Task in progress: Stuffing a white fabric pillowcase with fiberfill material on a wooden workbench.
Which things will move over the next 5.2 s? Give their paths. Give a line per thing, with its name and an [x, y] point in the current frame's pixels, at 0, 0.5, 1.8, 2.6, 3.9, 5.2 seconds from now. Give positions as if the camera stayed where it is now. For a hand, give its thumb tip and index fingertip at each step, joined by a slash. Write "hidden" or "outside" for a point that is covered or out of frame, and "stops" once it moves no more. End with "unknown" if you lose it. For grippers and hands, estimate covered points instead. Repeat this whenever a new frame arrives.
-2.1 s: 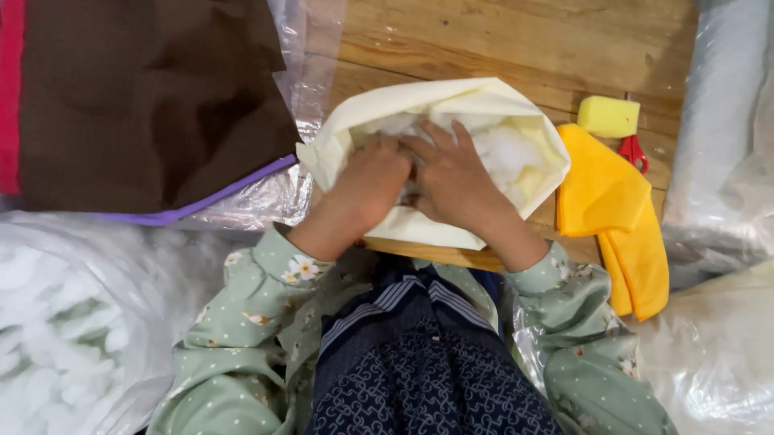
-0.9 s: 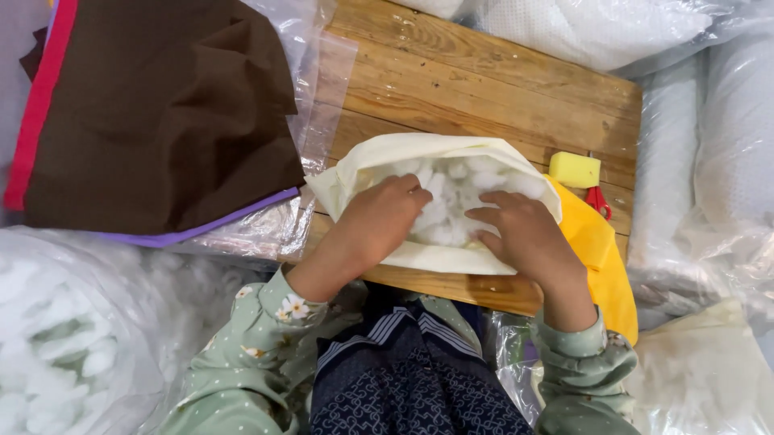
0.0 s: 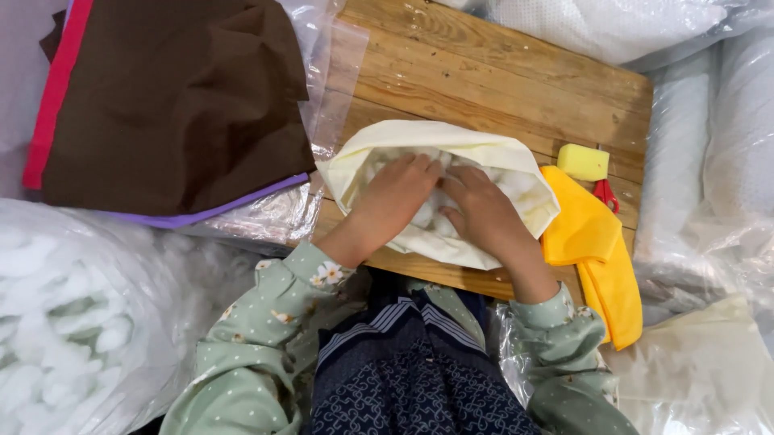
large clump of white fiberfill: hidden hidden outside [79, 307] outside [450, 175]
left hand: [414, 181]/[419, 183] [414, 171]/[425, 174] [46, 341]/[11, 315] [157, 337]/[51, 286] unknown
right hand: [447, 210]/[443, 183] [478, 192]/[478, 172] [124, 331]/[95, 330] [175, 298]/[141, 290] outside [449, 217]/[452, 203]

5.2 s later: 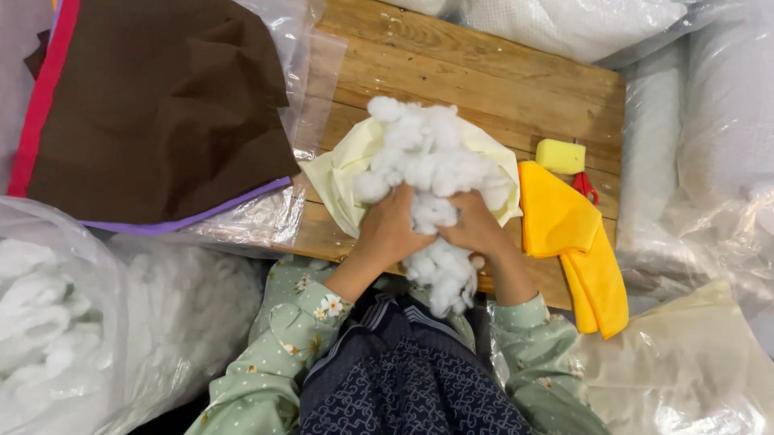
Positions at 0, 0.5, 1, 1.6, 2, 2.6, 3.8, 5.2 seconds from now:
cream fabric pillowcase: [417, 175] [417, 175] [417, 175] [417, 175] [410, 137] [416, 144] [397, 144] [406, 138]
large clump of white fiberfill: [426, 181] [418, 146] [416, 151] [424, 155] [426, 169] [423, 170] [421, 127] [441, 121]
small oblong fiberfill tuft: hidden hidden hidden hidden hidden [524, 159] [526, 134] [526, 134]
left hand: [437, 231]/[416, 182] [390, 223]/[399, 199] [340, 284]/[347, 261] [413, 150]/[419, 126] [412, 168]/[408, 152] [392, 148]/[379, 158] [392, 115]/[393, 103] [392, 168]/[342, 106]
right hand: [428, 222]/[430, 209] [425, 201]/[419, 163] [425, 206]/[417, 175] [424, 207]/[417, 180] [440, 196]/[429, 167] [448, 162]/[437, 135] [419, 172]/[424, 145] [403, 165]/[393, 139]

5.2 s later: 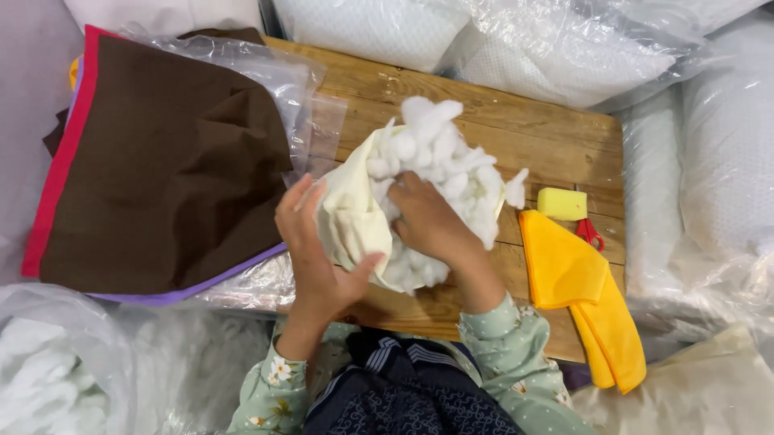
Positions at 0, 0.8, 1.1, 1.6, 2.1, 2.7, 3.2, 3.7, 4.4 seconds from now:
cream fabric pillowcase: [399, 211] [394, 199] [382, 231] [376, 236] [374, 228] [366, 241] [367, 241] [412, 233] [432, 213]
large clump of white fiberfill: [435, 181] [419, 165] [415, 217] [418, 222] [387, 228] [401, 228] [402, 226] [435, 225] [422, 211]
small oblong fiberfill tuft: [516, 188] [516, 188] [516, 188] [420, 145] hidden hidden hidden hidden hidden
left hand: [385, 247]/[334, 190] [454, 248]/[456, 172] [432, 265]/[417, 241] [418, 272]/[405, 260] [405, 279]/[408, 234] [409, 261]/[427, 216] [413, 264]/[432, 229] [455, 254]/[456, 237] [351, 215]/[348, 190]
right hand: [399, 224]/[389, 199] [458, 207]/[451, 199] [473, 186]/[462, 157] [412, 149]/[398, 139] [409, 212]/[398, 191] [466, 215]/[449, 221] [459, 206]/[445, 208] [538, 212]/[522, 244] [476, 238]/[476, 215]

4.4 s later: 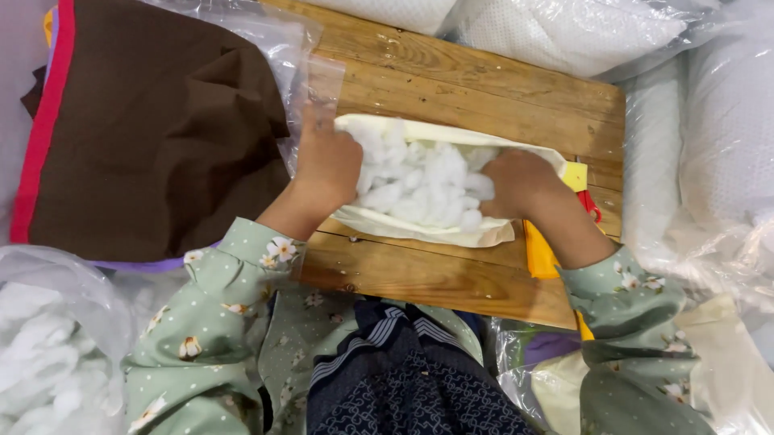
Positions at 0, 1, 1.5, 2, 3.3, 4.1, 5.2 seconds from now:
cream fabric pillowcase: [435, 181] [434, 167] [440, 175] [431, 174] [431, 185] [428, 191] [432, 212]
large clump of white fiberfill: [423, 181] [448, 152] [445, 171] [457, 163] [426, 182] [444, 179] [422, 206]
tiny round fiberfill tuft: hidden [464, 271] [464, 271] [508, 230] hidden hidden hidden
left hand: [351, 184]/[348, 158] [406, 188]/[411, 166] [349, 171]/[332, 144] [423, 209]/[442, 167] [379, 177]/[374, 169] [422, 219]/[431, 186] [365, 196]/[364, 196]
right hand: [477, 209]/[477, 186] [426, 190]/[425, 187] [501, 252]/[505, 247] [504, 232]/[499, 228] [456, 180]/[448, 166] [451, 224]/[454, 182] [471, 232]/[459, 213]

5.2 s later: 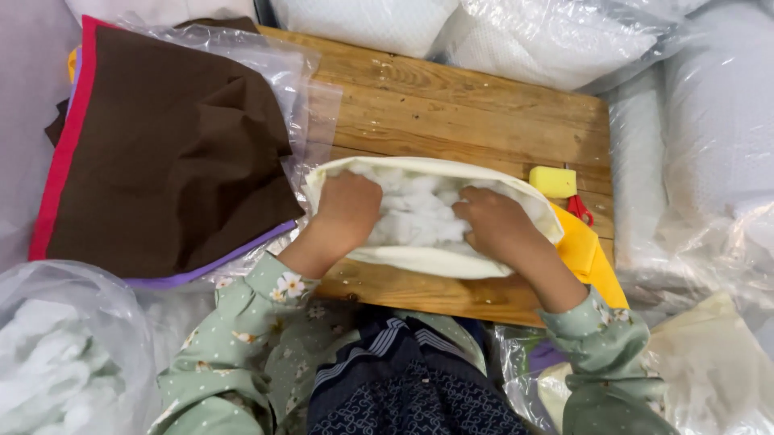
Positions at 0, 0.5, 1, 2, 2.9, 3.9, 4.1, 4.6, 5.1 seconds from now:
cream fabric pillowcase: [431, 215] [427, 214] [433, 228] [410, 228] [415, 235] [416, 229] stops
large clump of white fiberfill: [421, 210] [436, 207] [436, 225] [420, 216] [429, 229] [428, 222] [430, 215] [420, 209] [422, 226]
left hand: [366, 203]/[365, 203] [398, 236]/[411, 194] [410, 227]/[417, 191] [411, 255]/[433, 201] [399, 261]/[402, 228] [414, 245]/[411, 229] [408, 239]/[401, 227] [348, 241]/[348, 231] [331, 227]/[304, 211]
right hand: [469, 233]/[457, 215] [427, 249]/[414, 222] [448, 243]/[446, 207] [429, 268]/[421, 239] [466, 239]/[454, 235] [457, 269]/[455, 242] [467, 254]/[440, 241] [412, 231]/[398, 224] [546, 204]/[531, 204]

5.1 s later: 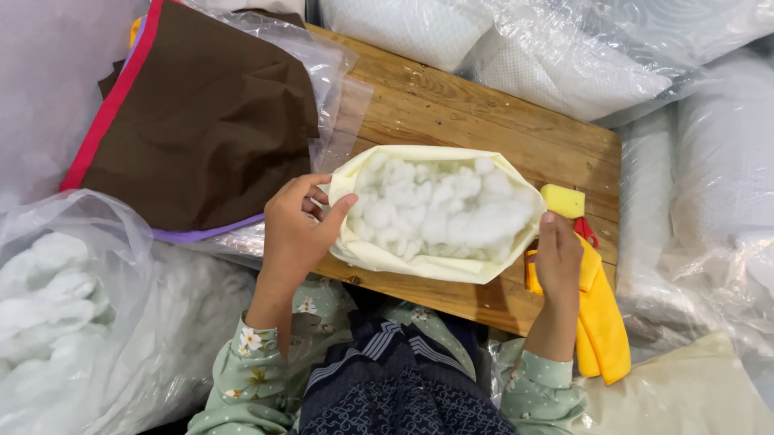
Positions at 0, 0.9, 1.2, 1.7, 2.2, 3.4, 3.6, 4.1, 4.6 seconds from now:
cream fabric pillowcase: [435, 213] [440, 190] [431, 196] [436, 181] [424, 187] [428, 167] [433, 179] [438, 203] [430, 192]
large clump of white fiberfill: [438, 208] [462, 189] [440, 197] [451, 173] [437, 187] [431, 168] [435, 180] [443, 202] [439, 186]
left hand: [353, 196]/[329, 179] [288, 124]/[291, 136] [312, 124]/[314, 127] [412, 205]/[417, 189] [392, 203]/[409, 173] [335, 141]/[334, 128] [316, 145]/[326, 141] [352, 159]/[350, 153] [344, 128]/[351, 134]
right hand: [556, 211]/[541, 214] [595, 192]/[606, 212] [565, 208]/[580, 211] [445, 218]/[432, 199] [477, 203]/[476, 177] [565, 169]/[556, 164] [549, 193]/[533, 190] [534, 199]/[521, 194] [558, 194]/[546, 184]

